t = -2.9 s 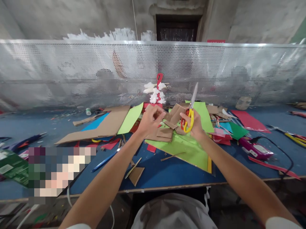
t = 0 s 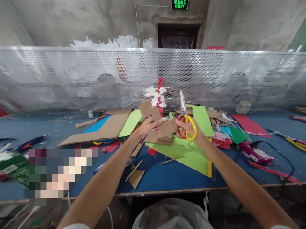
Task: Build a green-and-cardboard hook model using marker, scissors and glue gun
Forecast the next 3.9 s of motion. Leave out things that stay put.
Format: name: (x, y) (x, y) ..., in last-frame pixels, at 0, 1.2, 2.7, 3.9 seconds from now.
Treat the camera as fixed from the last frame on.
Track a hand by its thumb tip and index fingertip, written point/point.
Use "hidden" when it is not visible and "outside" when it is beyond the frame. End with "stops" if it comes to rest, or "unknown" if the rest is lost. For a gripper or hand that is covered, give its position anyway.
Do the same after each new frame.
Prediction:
scissors with yellow and red handles: (185, 118) (179, 129) hidden hidden
notched brown cardboard sheet: (151, 113) (146, 104) (150, 103) (175, 111)
left hand: (162, 121)/(162, 123) (157, 113)/(153, 109) (160, 115)/(156, 109) (159, 112)/(156, 111)
right hand: (175, 121)/(178, 120) (171, 127)/(179, 130) unknown

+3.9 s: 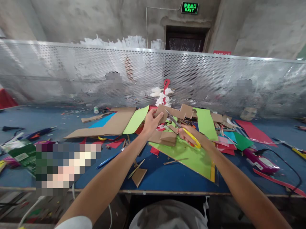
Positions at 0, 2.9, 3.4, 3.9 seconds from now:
notched brown cardboard sheet: (181, 113) (186, 118) (189, 113) (189, 113)
small cardboard cutout: hidden hidden (168, 119) (160, 114)
left hand: (164, 113)/(161, 111) (170, 117)/(168, 117) (172, 121)/(169, 119) (164, 114)/(160, 112)

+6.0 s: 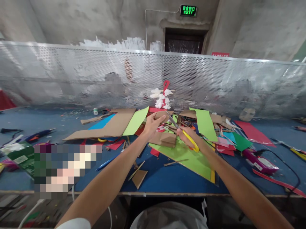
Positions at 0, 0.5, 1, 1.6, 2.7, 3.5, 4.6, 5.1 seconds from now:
scissors with yellow and red handles: (182, 132) (193, 136) (199, 138) (200, 146) stops
small cardboard cutout: (162, 117) (164, 118) (163, 127) (161, 137) (161, 125) (169, 125) (173, 125) (174, 125)
small cardboard cutout: hidden hidden hidden hidden hidden (185, 128) (176, 124) (176, 125)

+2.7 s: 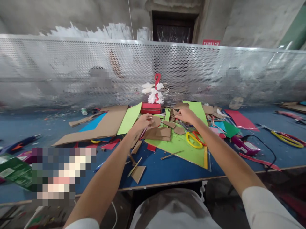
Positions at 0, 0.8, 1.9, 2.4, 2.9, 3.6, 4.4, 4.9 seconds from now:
small cardboard cutout: (155, 121) (163, 120) (167, 120) (168, 120) (168, 122) (168, 123) (177, 121) (171, 123)
small cardboard cutout: hidden (179, 121) (170, 119) (170, 120) (169, 122) (169, 123) (179, 121) (172, 123)
left hand: (156, 122)/(154, 118) (162, 121)/(161, 118) (170, 125)/(167, 120) (171, 127)/(170, 116) (172, 129)/(173, 115) (172, 130)/(173, 116) (173, 134)/(173, 112) (175, 130)/(175, 115)

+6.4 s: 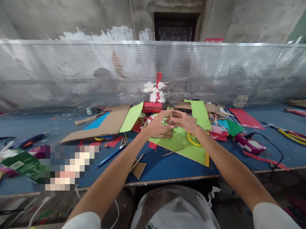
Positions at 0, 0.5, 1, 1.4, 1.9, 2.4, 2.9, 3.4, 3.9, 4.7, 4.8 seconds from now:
small cardboard cutout: (170, 118) (169, 121) (169, 120) (169, 120) (168, 119) (164, 117) (165, 119) (169, 118) (169, 111) (168, 109) (167, 108)
small cardboard cutout: (171, 118) (170, 121) (171, 120) (171, 120) (170, 119) (172, 120) (169, 120) (170, 118) (170, 111) (169, 108) (169, 108)
left hand: (174, 126)/(174, 111) (173, 127)/(174, 114) (174, 129)/(175, 113) (174, 127)/(175, 114) (173, 126)/(176, 113) (164, 109)/(167, 113) (166, 111)/(168, 117) (174, 125)/(175, 111) (173, 117)/(175, 105) (170, 112)/(171, 104) (170, 113)/(172, 104)
right hand: (171, 119)/(170, 113) (170, 120)/(168, 116) (171, 119)/(169, 116) (171, 120)/(169, 116) (170, 121)/(169, 115) (169, 123)/(168, 109) (165, 126)/(162, 113) (171, 118)/(169, 113) (171, 110)/(168, 107) (168, 107)/(166, 107) (168, 108)/(166, 107)

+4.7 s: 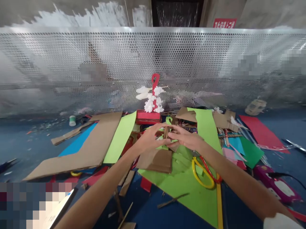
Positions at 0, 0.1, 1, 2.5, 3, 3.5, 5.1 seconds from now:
small cardboard cutout: (166, 133) (166, 132) (166, 140) hidden hidden hidden hidden
small cardboard cutout: (169, 133) (168, 132) (178, 126) (172, 136) (171, 136) (178, 135) (172, 135)
left hand: (170, 139)/(172, 126) (170, 140)/(172, 126) (160, 137)/(166, 136) unknown
right hand: (167, 134)/(164, 128) (167, 135)/(164, 127) (178, 123)/(176, 119) (170, 134)/(169, 130) (170, 134)/(169, 130) (171, 133)/(169, 129) (171, 137)/(170, 130)

